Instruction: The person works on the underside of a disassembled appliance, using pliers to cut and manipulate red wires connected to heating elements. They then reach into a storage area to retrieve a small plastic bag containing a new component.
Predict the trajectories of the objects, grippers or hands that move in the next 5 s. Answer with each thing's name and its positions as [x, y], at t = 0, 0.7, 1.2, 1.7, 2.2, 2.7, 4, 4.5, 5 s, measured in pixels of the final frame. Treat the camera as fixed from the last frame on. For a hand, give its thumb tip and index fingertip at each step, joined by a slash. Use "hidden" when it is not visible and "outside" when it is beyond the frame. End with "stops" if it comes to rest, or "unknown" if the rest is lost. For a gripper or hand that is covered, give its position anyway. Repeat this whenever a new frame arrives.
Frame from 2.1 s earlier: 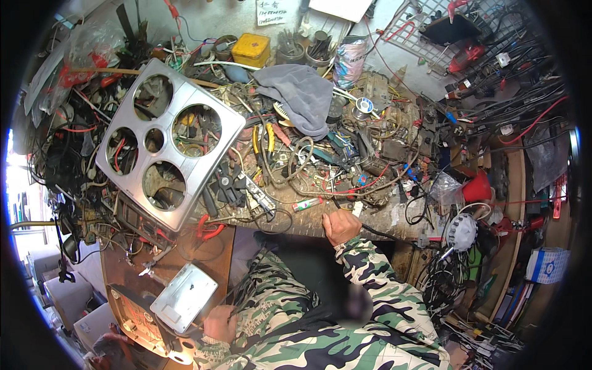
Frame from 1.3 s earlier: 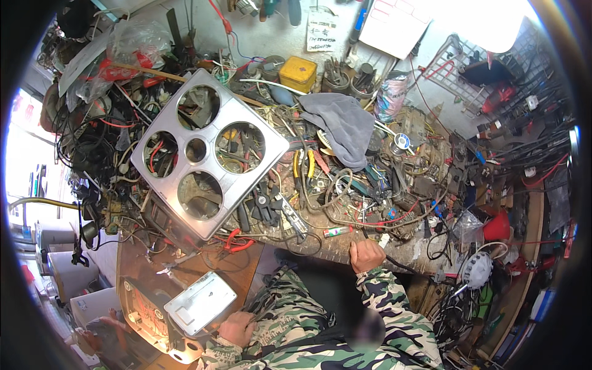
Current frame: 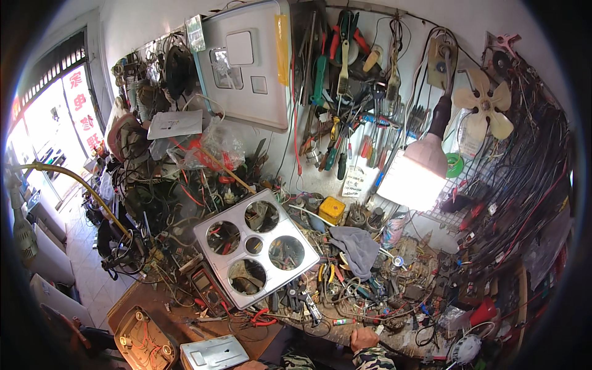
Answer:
left hand: outside/[266, 367] [295, 347]/[295, 339] [294, 355]/[295, 346] [288, 359]/[292, 352] [301, 363]/[306, 358] outside outside outside outside
right hand: [354, 332]/[359, 334] [352, 337]/[357, 339] outside outside outside unknown

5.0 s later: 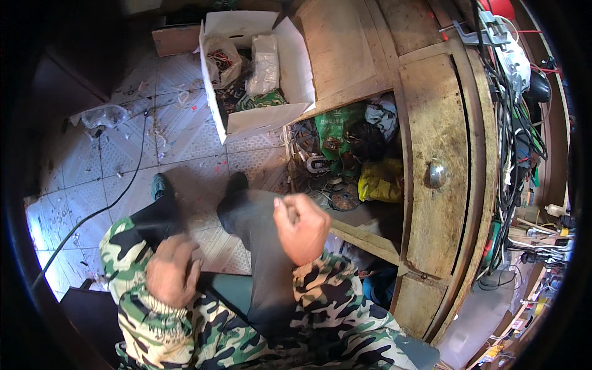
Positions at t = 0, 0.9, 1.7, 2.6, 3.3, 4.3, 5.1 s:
yellow plastic bag: [381, 181] [394, 172] [393, 176] [397, 178] [382, 179] stops
right hand: [278, 201]/[286, 202] [387, 182]/[388, 189] [401, 183]/[404, 189] [394, 185]/[400, 188] [302, 168]/[311, 161] [326, 173]/[329, 175] [322, 155]/[331, 144]

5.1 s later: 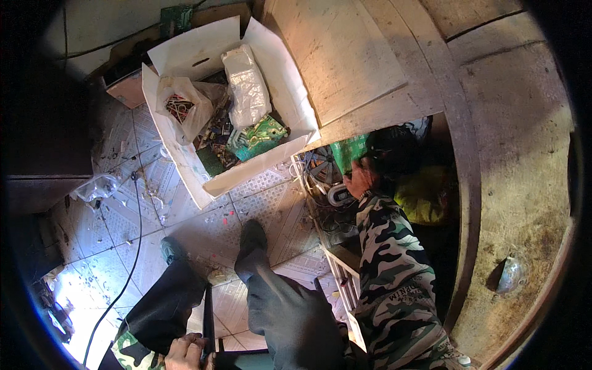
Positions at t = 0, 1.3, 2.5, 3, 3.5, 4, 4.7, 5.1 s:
white plastic bag with red print: hidden hidden hidden hidden hidden hidden [390, 175] [345, 352]
green bag: [350, 154] [354, 153] [340, 185] stops
left hand: [208, 353]/[202, 339] [209, 354]/[203, 340] [156, 279]/[150, 261] [227, 211]/[229, 191] [229, 207]/[224, 200] [227, 200]/[225, 193] [212, 220]/[210, 198] outside/[195, 354]
right hand: [348, 178]/[357, 164] [364, 164]/[368, 164] [403, 132]/[399, 137] [346, 201]/[344, 204] [294, 234]/[291, 235] [306, 279]/[301, 274] [461, 198]/[456, 174] [350, 368]/[345, 363]

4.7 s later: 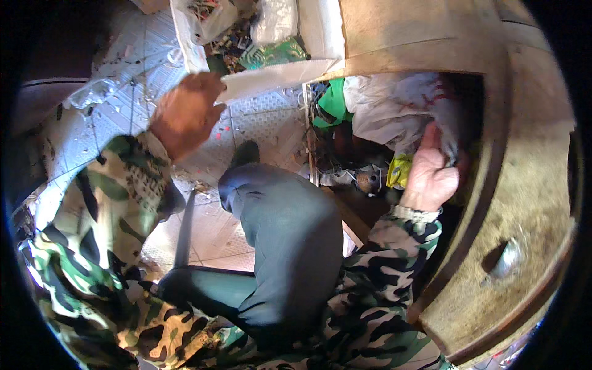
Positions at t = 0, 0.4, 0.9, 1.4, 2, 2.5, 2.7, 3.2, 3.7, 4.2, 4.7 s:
white plastic bag with red print: [400, 109] [387, 222] outside outside outside hidden hidden hidden hidden hidden hidden
left hand: [216, 112]/[221, 89] [188, 298]/[173, 240] outside/[122, 351] [130, 368]/[117, 354] unknown
right hand: [462, 148]/[460, 126] [378, 264]/[371, 257] outside outside outside unknown

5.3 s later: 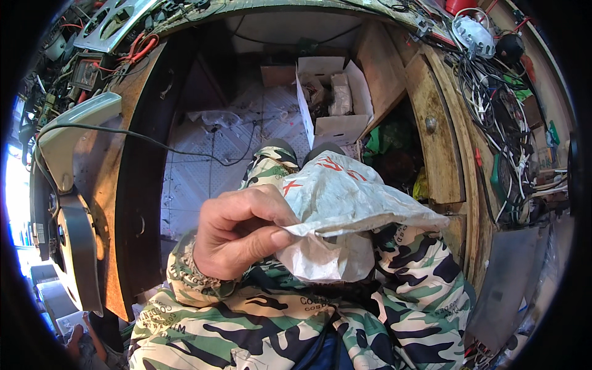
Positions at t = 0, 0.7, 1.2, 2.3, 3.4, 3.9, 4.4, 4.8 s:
white plastic bag with red print: [344, 213] [352, 201] [348, 195] [374, 188] [369, 203] [374, 201] [371, 205] [373, 194]
coiled metal component with brass bracket and red wires: hidden hidden [378, 172] [393, 173] [380, 165] [382, 178] [374, 179] [354, 181]
left hand: [288, 237]/[291, 227] [289, 155]/[293, 148] [292, 125]/[294, 121] [381, 215]/[388, 189] [350, 168]/[350, 167] [361, 188]/[379, 146] [358, 158]/[358, 147] [343, 137]/[356, 152]
right hand: [337, 199]/[326, 185] [366, 185]/[362, 173] [403, 161]/[397, 155] [418, 162]/[414, 153] [410, 172]/[406, 155] [405, 176]/[401, 166] [397, 183]/[396, 167] [377, 195]/[379, 170]

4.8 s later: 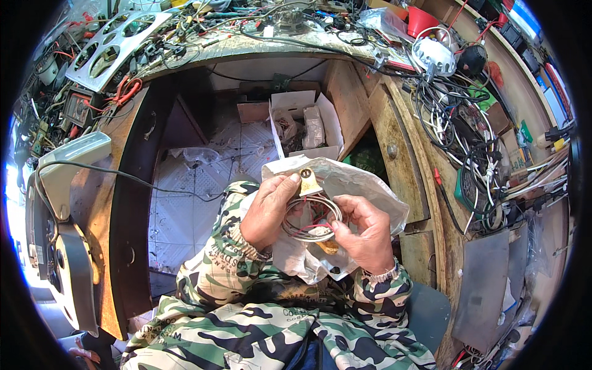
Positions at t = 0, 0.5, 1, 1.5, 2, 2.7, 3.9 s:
white plastic bag with red print: [328, 222] [315, 214] [291, 219] [260, 211] [241, 193] [237, 196] [230, 206]
coiled metal component with brass bracket and red wires: [310, 213] [308, 212] [310, 219] [278, 219] [248, 213] [223, 192] [212, 233]
left hand: [296, 175]/[310, 187] [294, 176]/[309, 182] [311, 207]/[313, 199] [268, 213]/[273, 206] [238, 206]/[247, 198] [211, 186]/[218, 186] [209, 256]/[212, 229]
right hand: [334, 223]/[334, 201] [336, 213]/[335, 198] [324, 235]/[320, 220] [166, 115]/[170, 106] [167, 99]/[170, 93] [262, 189]/[253, 137] [269, 166]/[260, 139]

